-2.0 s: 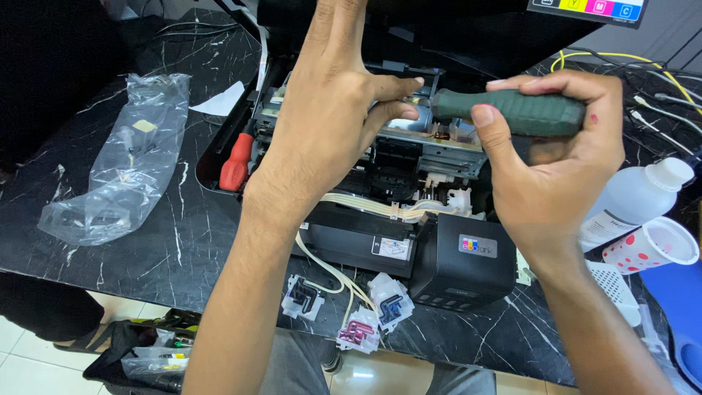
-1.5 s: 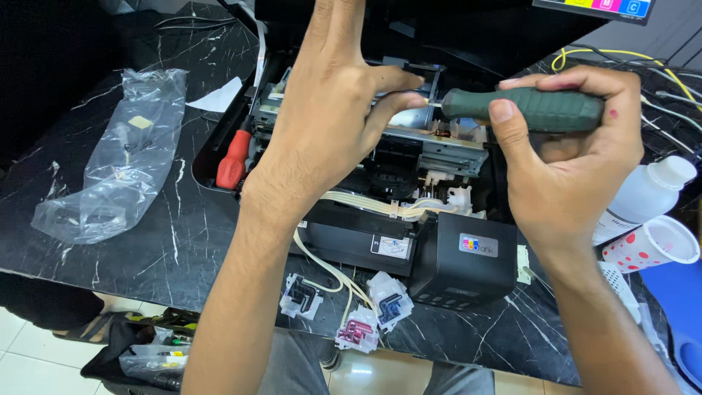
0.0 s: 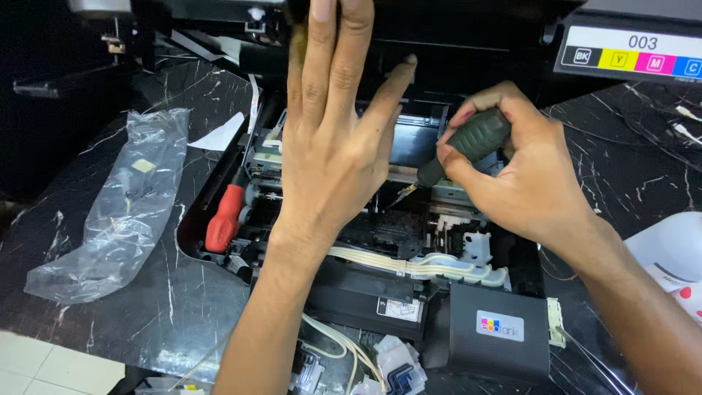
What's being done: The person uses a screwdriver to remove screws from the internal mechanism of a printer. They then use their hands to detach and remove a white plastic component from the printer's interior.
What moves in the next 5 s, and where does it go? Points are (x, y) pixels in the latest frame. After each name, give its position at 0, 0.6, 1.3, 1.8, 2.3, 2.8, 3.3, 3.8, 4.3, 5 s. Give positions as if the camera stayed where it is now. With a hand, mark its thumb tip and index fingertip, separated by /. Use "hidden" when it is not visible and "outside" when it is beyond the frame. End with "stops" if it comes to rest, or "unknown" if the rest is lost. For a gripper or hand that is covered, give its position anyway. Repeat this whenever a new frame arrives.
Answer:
green-handled screwdriver: (455, 154) (451, 152) (431, 156) (398, 160) (402, 166) (395, 157) (403, 157) (404, 153) (400, 173) (404, 173)
black printer scanner lid: (389, 33) (379, 31) (379, 33) (378, 27) (381, 31) (383, 37) (382, 38) (384, 42) (391, 52) (380, 72)
left hand: (386, 80)/(409, 63) (370, 125)/(419, 69) (373, 131)/(417, 70) (387, 118)/(413, 65) (385, 111)/(415, 59) (396, 113)/(414, 60) (395, 107)/(411, 59) (398, 112)/(412, 61) (380, 118)/(410, 65) (377, 120)/(392, 94)
right hand: (445, 150)/(457, 122) (444, 148)/(451, 121) (412, 162)/(422, 141) (360, 141)/(413, 121) (372, 147)/(416, 124) (379, 170)/(391, 135) (369, 152)/(405, 129) (387, 163)/(389, 138) (372, 155)/(395, 130) (377, 135)/(397, 127)

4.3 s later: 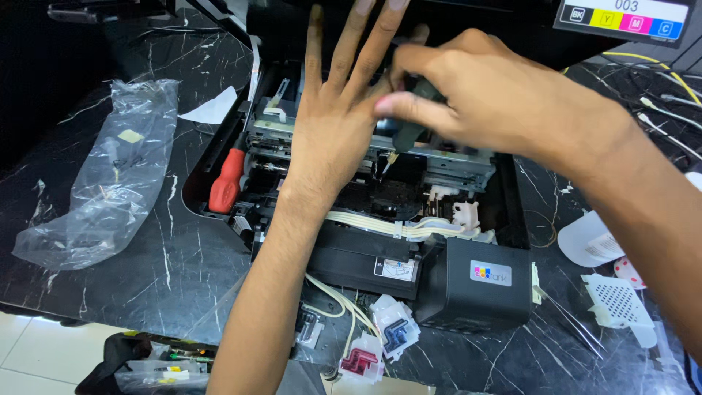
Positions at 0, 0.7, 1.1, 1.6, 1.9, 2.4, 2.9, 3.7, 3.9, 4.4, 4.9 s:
green-handled screwdriver: (408, 129) (411, 130) (421, 110) (409, 125) (416, 126) (428, 112) (430, 133) (451, 139) (482, 158) (578, 166) (470, 174)
black printer scanner lid: (400, 15) (387, 37) (395, 34) (402, 32) (403, 28) (402, 27) (402, 31) (401, 24) (402, 21) (408, 18) (406, 9)
left hand: (386, 82)/(419, 28) (382, 85)/(398, 59) (384, 90)/(405, 55) (389, 88)/(416, 32) (386, 81)/(421, 33) (368, 88)/(422, 33) (381, 84)/(423, 31) (373, 90)/(427, 27) (371, 97)/(429, 26) (435, 126)/(439, 77) (438, 134)/(435, 82)
right hand: (384, 110)/(404, 90) (389, 91)/(406, 86) (411, 118)/(400, 90) (382, 106)/(397, 92) (398, 100)/(412, 90) (421, 115)/(418, 90) (411, 118)/(415, 100) (435, 137)/(441, 124) (484, 149)/(491, 132) (636, 155)/(661, 162) (481, 165)/(482, 156)

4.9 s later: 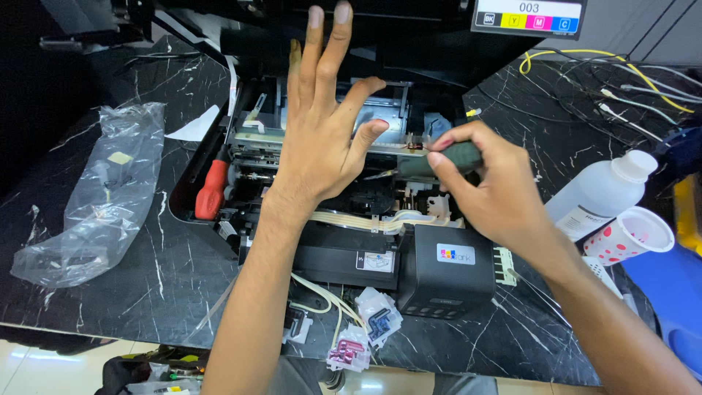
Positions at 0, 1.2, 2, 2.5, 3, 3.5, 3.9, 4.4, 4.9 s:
green-handled screwdriver: (428, 166) (427, 162) (521, 150) (516, 152) (513, 150) (469, 164) (429, 141) (421, 129) (414, 122)
black printer scanner lid: (351, 26) (337, 12) (336, 9) (337, 12) (339, 14) (338, 15) (343, 24) (334, 25) (339, 34)
left hand: (388, 130)/(388, 87) (373, 98)/(377, 90) (415, 166)/(389, 96) (405, 121)/(387, 100) (391, 102)/(380, 106) (392, 107)/(381, 96) (335, 102)/(371, 84) (351, 91)/(365, 81) (346, 98)/(366, 83)
right hand: (436, 157)/(437, 149) (441, 152)/(440, 148) (568, 144)/(577, 149) (576, 148)/(584, 156) (568, 146)/(578, 152) (485, 152)/(507, 138) (417, 145)/(428, 116) (407, 139)/(409, 112) (396, 132)/(397, 105)

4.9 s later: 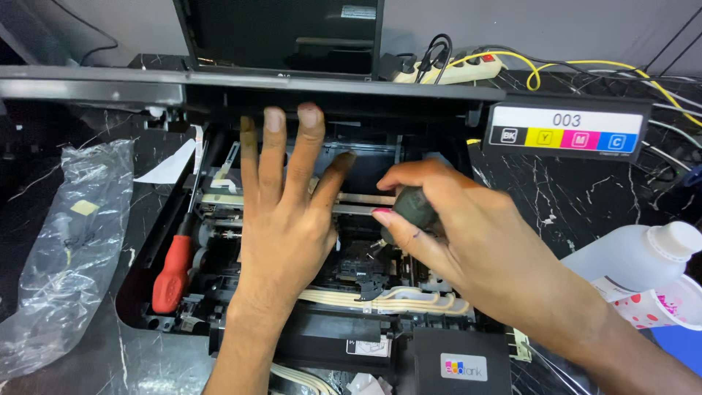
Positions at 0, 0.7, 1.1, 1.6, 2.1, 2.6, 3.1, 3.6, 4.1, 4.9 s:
green-handled screwdriver: (408, 211) (424, 215) (424, 210) (422, 209) (434, 223) (437, 229) (470, 228) (545, 255) (539, 253) (436, 229)
black printer scanner lid: (313, 97) (311, 92) (301, 103) (304, 112) (301, 108) (301, 105) (302, 101) stops
left hand: (325, 170)/(349, 154) (337, 167)/(348, 158) (322, 177)/(349, 161) (323, 181)/(350, 163) (325, 189)/(353, 164) (326, 192)/(353, 165) (366, 207)/(358, 174) (415, 258)/(363, 195) (397, 226)/(356, 218) (390, 222)/(381, 187)
right hand: (386, 226)/(387, 186) (415, 206)/(425, 183) (414, 207)/(420, 184) (414, 208)/(417, 186) (429, 220)/(435, 199) (441, 219)/(449, 201) (488, 212)/(509, 194) (626, 244)/(662, 248) (640, 237)/(676, 249) (477, 218)/(508, 211)

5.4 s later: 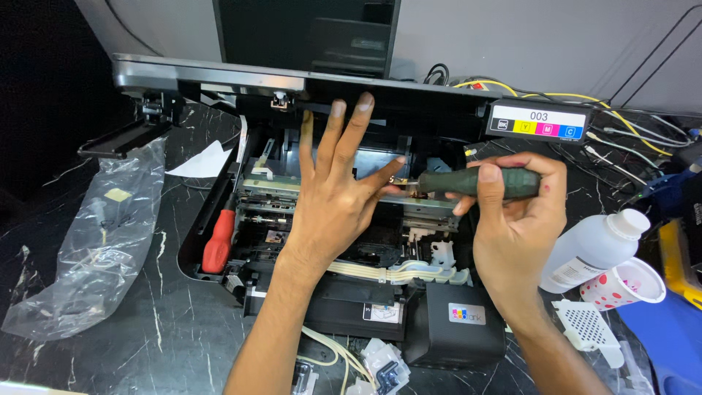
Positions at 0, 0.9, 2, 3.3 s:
green-handled screwdriver: (458, 182) (553, 276) outside outside
black printer scanner lid: (351, 97) (349, 110) (351, 226) (363, 238)
left hand: (401, 182)/(411, 150) (424, 198)/(412, 155) (408, 332)/(374, 262) outside
right hand: (490, 166)/(505, 167) (602, 279)/(645, 300) outside outside

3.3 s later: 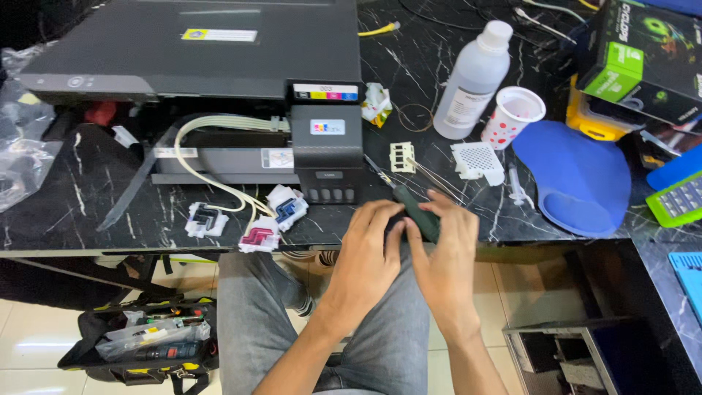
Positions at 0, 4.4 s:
left hand: (400, 221)/(401, 204) (226, 42)/(236, 9)
right hand: (407, 219)/(423, 209) (279, 93)/(283, 91)

